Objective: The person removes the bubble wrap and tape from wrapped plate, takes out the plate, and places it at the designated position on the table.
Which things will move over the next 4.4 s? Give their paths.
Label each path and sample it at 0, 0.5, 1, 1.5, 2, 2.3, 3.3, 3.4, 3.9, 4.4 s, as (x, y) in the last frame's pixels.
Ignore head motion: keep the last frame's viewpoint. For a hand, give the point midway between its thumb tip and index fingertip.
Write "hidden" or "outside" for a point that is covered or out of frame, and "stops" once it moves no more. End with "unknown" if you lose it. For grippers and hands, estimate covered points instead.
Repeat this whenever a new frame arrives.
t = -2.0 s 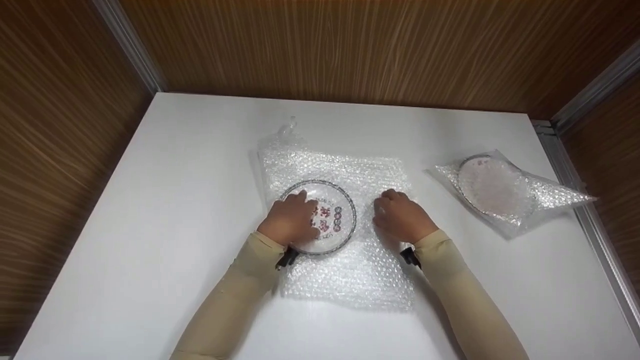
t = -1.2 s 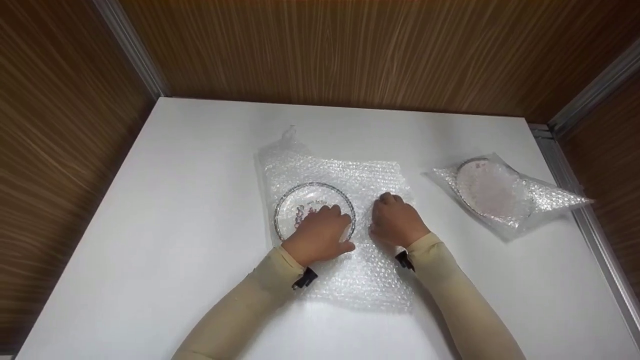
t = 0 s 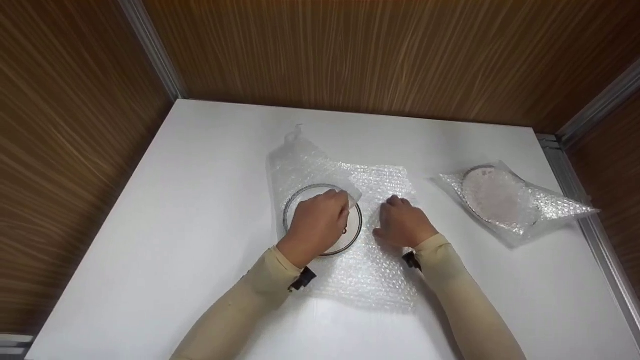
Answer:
clear bubble wrap sheet: (328, 228) (319, 230) (315, 229) (311, 229) (310, 228) (308, 227) (305, 225) stops
left hand: (348, 209) (295, 197) (253, 199) (238, 199) (223, 180) (215, 180) (202, 237) (206, 231) (262, 202) (268, 214)
right hand: (386, 225) (387, 225) (389, 225) (389, 226) (388, 224) (387, 226) (388, 216) (388, 210) (378, 212) (374, 227)

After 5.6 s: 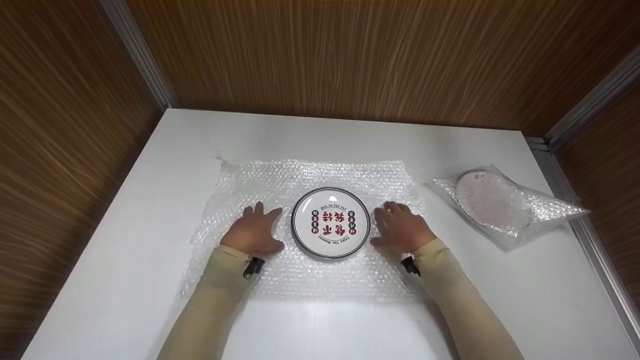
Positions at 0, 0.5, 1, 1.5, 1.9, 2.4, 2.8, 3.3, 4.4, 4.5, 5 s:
white plate with red characters and dark rim: (331, 223) (331, 223) (331, 223) (331, 223) (330, 223) (330, 223) (331, 223) (330, 223) (330, 225) (330, 227) (360, 244)
right hand: (380, 227) (379, 224) (379, 224) (380, 208) (369, 219) (366, 223) (367, 224) (365, 224) (369, 230) (369, 230) (398, 244)

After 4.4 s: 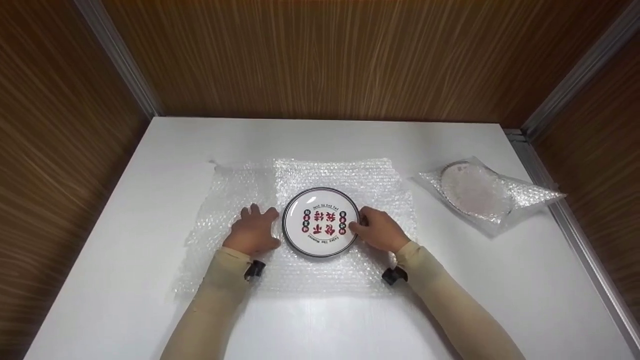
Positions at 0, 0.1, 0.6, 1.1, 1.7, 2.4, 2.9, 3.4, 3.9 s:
white plate with red characters and dark rim: (322, 222) (322, 223) (351, 238) (407, 271) (481, 294) (508, 287) (504, 286) (504, 298) (504, 298)
right hand: (360, 224) (360, 225) (388, 236) (439, 253) (495, 260) (518, 255) (511, 253) (523, 241) (392, 209)

